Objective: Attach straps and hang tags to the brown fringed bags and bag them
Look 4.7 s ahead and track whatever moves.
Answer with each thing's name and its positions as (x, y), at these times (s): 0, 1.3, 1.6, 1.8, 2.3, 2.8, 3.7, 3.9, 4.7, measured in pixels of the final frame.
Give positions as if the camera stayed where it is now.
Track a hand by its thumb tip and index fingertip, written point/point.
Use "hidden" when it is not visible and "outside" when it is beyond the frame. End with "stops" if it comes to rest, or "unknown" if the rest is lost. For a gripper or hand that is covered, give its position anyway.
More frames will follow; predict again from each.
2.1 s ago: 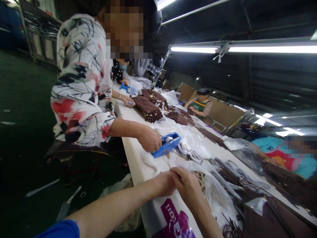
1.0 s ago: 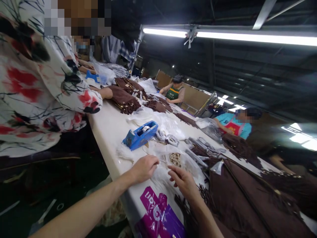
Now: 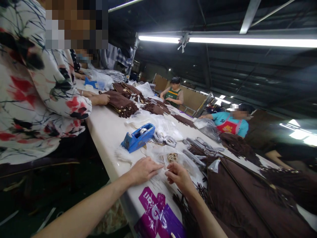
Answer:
brown fringed bag: (211, 223) (211, 223) (211, 223) (211, 223) outside outside outside outside outside

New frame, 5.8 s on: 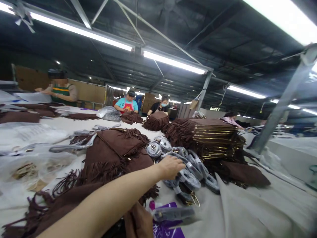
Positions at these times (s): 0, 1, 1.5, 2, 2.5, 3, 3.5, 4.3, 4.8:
brown fringed bag: (74, 205) (93, 218) (95, 224) (93, 226) (86, 229) (66, 230) (71, 235) (69, 229) (76, 229)
coiled strap in grey wrap: (173, 160) (83, 184) (79, 187) (83, 192) (84, 195) (85, 197) (82, 198) (83, 199) (85, 198)
left hand: (177, 174)/(181, 172) (103, 184)/(105, 183) (100, 205)/(104, 202) (115, 190)/(115, 192) (118, 190)/(121, 188) (121, 205)/(129, 195) (120, 195)/(117, 203) (116, 209)/(118, 206) (118, 225)/(119, 235)
right hand: (128, 213)/(121, 216) (116, 217)/(115, 218) (120, 210)/(118, 212) (122, 211)/(121, 211) (118, 207)/(115, 216) (122, 206)/(118, 210) (130, 224)/(132, 216) (120, 232)/(116, 232) (130, 228)/(130, 224)

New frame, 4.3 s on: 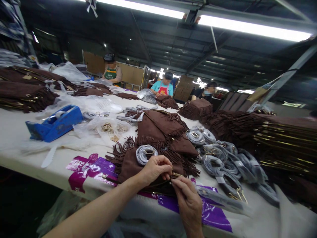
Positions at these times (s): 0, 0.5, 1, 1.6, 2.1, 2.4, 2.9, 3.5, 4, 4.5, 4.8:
brown fringed bag: (141, 169) (143, 170) (143, 170) (141, 170) (142, 170) (142, 170) (150, 172) (148, 172) (157, 172) (155, 167) (149, 168)
coiled strap in grey wrap: (147, 155) (147, 155) (147, 155) (146, 155) (146, 155) (146, 155) (144, 156) (175, 163) (146, 182) hidden hidden
left hand: (173, 170)/(172, 168) (174, 180)/(175, 186) (175, 180)/(176, 186) (170, 182)/(171, 187) (170, 184)/(170, 190) (170, 184)/(169, 191) (149, 188)/(153, 180) (145, 159)/(144, 161) (148, 159)/(146, 161) (130, 169)/(135, 165) (108, 174)/(118, 170)
right hand: (175, 185)/(171, 183) (181, 186)/(179, 184) (179, 184)/(176, 181) (176, 185)/(173, 184) (176, 186)/(173, 188) (175, 185)/(172, 189) (163, 158)/(164, 159) (170, 181)/(173, 176) (154, 190)/(147, 190) (155, 190)/(146, 179) (175, 199)/(170, 196)

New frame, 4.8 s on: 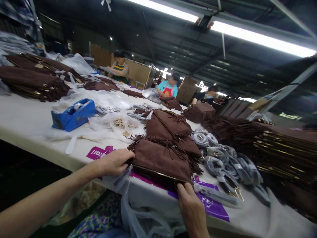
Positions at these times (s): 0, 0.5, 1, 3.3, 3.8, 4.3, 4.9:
brown fringed bag: (161, 162) (166, 161) (167, 165) hidden hidden hidden hidden
brown fringed bag: (169, 124) (169, 124) (169, 124) (171, 123) (174, 124) (185, 146) (163, 157)
left hand: (125, 163)/(133, 161) (138, 165)/(142, 163) (150, 167)/(154, 170) (155, 119)/(155, 117) (172, 116)/(173, 112) (190, 127)/(191, 128) (149, 151)/(155, 150)
right hand: (182, 190)/(177, 187) (183, 179)/(178, 182) (166, 192)/(165, 179) unknown

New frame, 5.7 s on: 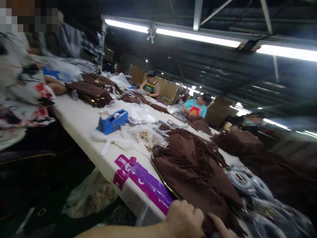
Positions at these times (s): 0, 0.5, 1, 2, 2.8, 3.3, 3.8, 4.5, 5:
brown fringed bag: (191, 185) (184, 167) (179, 162) (197, 196) (197, 196) (197, 196) (197, 196) (197, 196) (194, 189)
brown hang tag with string: hidden hidden (149, 149) (160, 144) (191, 156) outside outside hidden hidden
left hand: outside/(196, 224) (158, 183)/(156, 178) (141, 143)/(144, 145) (141, 144)/(146, 143) (176, 159)/(179, 155) (206, 218)/(202, 217) outside outside outside

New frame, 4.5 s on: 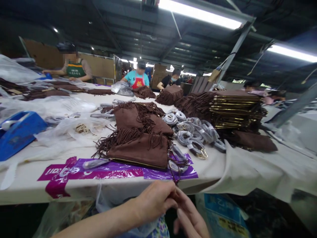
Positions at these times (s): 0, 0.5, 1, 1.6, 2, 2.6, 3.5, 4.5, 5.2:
brown fringed bag: (139, 149) (136, 148) (137, 146) (138, 150) (138, 161) (137, 162) (135, 165) stops
left hand: (172, 206)/(171, 203) (167, 167)/(169, 167) (165, 156)/(174, 158) (173, 152)/(174, 150) (144, 194)/(138, 206) (150, 210)/(148, 212) (137, 228)/(141, 210) (146, 196)/(143, 219) (145, 199)/(150, 217)

